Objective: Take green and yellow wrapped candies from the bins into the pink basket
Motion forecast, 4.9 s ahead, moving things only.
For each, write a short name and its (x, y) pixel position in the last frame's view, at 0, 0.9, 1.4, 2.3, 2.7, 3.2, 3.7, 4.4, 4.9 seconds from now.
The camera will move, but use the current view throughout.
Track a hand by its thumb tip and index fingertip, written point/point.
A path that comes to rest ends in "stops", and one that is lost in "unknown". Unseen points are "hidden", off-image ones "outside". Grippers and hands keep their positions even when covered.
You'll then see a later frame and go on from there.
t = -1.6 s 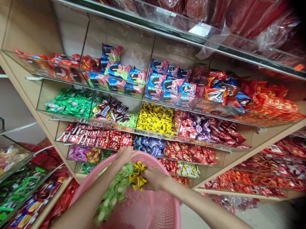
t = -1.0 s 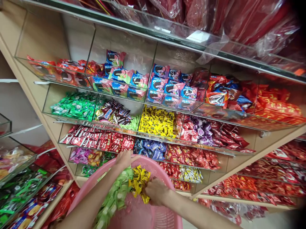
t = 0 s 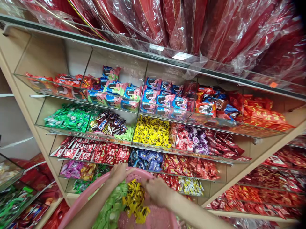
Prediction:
pink plastic basket: (122, 207) (122, 202) (121, 201) (120, 202) stops
left hand: (134, 167)/(127, 170) (133, 166)/(126, 168) (131, 164)/(125, 167) (131, 163)/(125, 165) (131, 163)/(126, 164) (131, 164)/(126, 163) (130, 164)/(125, 164) stops
right hand: (145, 206)/(144, 186) (150, 128)/(152, 127) (143, 127)/(149, 128) (148, 132)/(150, 128) (149, 132)/(152, 128) (149, 136)/(152, 134) (151, 137)/(151, 134) (150, 136)/(151, 132) (148, 135)/(152, 133)

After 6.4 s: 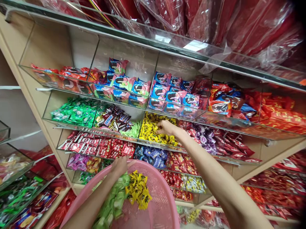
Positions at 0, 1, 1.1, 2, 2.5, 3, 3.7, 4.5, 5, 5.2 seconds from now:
pink plastic basket: (124, 203) (127, 215) (126, 215) (126, 215) (126, 212) (125, 207) (124, 201) (123, 199) stops
handful of yellow wrapped candies: (158, 127) (142, 185) (141, 184) (144, 185) hidden hidden hidden hidden hidden hidden
right hand: (157, 132)/(159, 131) (147, 195)/(142, 191) (147, 196)/(141, 189) (153, 193)/(146, 182) (152, 181)/(145, 179) (154, 154)/(149, 148) (154, 130)/(153, 128) (153, 136)/(153, 137) (164, 127)/(164, 127) (168, 129)/(167, 130)

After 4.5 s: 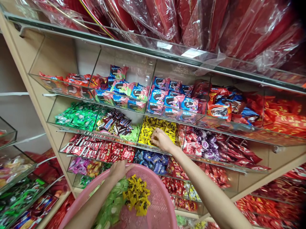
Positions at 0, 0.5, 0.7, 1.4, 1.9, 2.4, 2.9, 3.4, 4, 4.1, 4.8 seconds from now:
right hand: (152, 140)/(153, 141) (164, 131)/(163, 131) (168, 133)/(167, 135) (163, 142)/(164, 138) (166, 139)/(164, 132) (157, 144)/(155, 139) (158, 146)/(154, 141) (153, 145)/(154, 143) (158, 144)/(155, 140) (158, 145)/(156, 141) (156, 139)/(158, 138)

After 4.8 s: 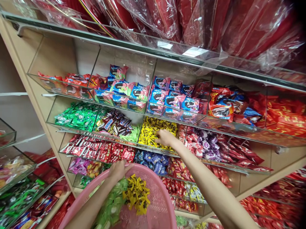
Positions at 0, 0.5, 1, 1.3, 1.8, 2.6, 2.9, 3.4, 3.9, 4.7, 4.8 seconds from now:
pink plastic basket: (121, 205) (121, 207) (120, 211) (120, 216) (121, 222) (121, 222) (121, 221) (122, 221) (121, 218) (121, 210) (121, 210)
handful of yellow wrapped candies: hidden (154, 138) (154, 137) (159, 132) (140, 173) (138, 182) (140, 181) (145, 174) hidden hidden hidden
right hand: (156, 140)/(158, 138) (151, 145)/(155, 139) (154, 144)/(156, 141) (156, 138)/(160, 136) (138, 184)/(140, 179) (140, 184)/(140, 180) (140, 182)/(142, 177) (143, 174)/(147, 173) (148, 186)/(150, 181) (157, 143)/(164, 140) (158, 143)/(163, 141)

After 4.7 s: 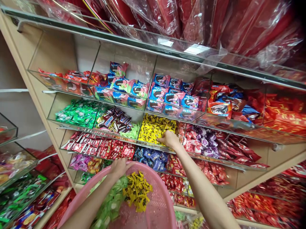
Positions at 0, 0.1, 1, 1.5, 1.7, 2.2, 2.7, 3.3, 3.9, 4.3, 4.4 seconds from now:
pink plastic basket: (121, 204) (122, 204) (122, 200) (122, 201) (121, 202) (121, 202) (121, 203) (120, 207) (120, 211) (120, 213) (120, 214)
handful of yellow wrapped candies: hidden hidden hidden hidden hidden (159, 134) (158, 135) (162, 137) (142, 178) stops
right hand: (157, 140)/(163, 137) (157, 140)/(163, 139) (159, 143)/(162, 142) (159, 143)/(162, 142) (160, 137)/(163, 136) (157, 139)/(158, 135) (156, 140)/(157, 135) (158, 141)/(160, 138) (146, 181)/(145, 178) stops

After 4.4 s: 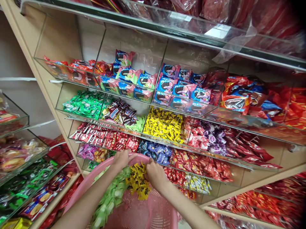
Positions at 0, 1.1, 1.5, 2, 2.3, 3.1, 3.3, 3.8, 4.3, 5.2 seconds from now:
pink plastic basket: (124, 200) (128, 198) (127, 195) (126, 191) (126, 190) (125, 189) stops
handful of yellow wrapped candies: (145, 170) (135, 165) (135, 165) hidden hidden hidden hidden hidden hidden hidden
handful of yellow wrapped candies: hidden hidden hidden hidden hidden hidden hidden (154, 120) (154, 129) (161, 122)
right hand: (150, 171)/(148, 168) (136, 165)/(135, 159) (136, 164)/(137, 157) (142, 146)/(142, 144) (152, 132)/(147, 129) (147, 132)/(146, 131) (146, 131)/(146, 129) (154, 121)/(155, 123) (152, 132)/(155, 133) (160, 124)/(163, 125)

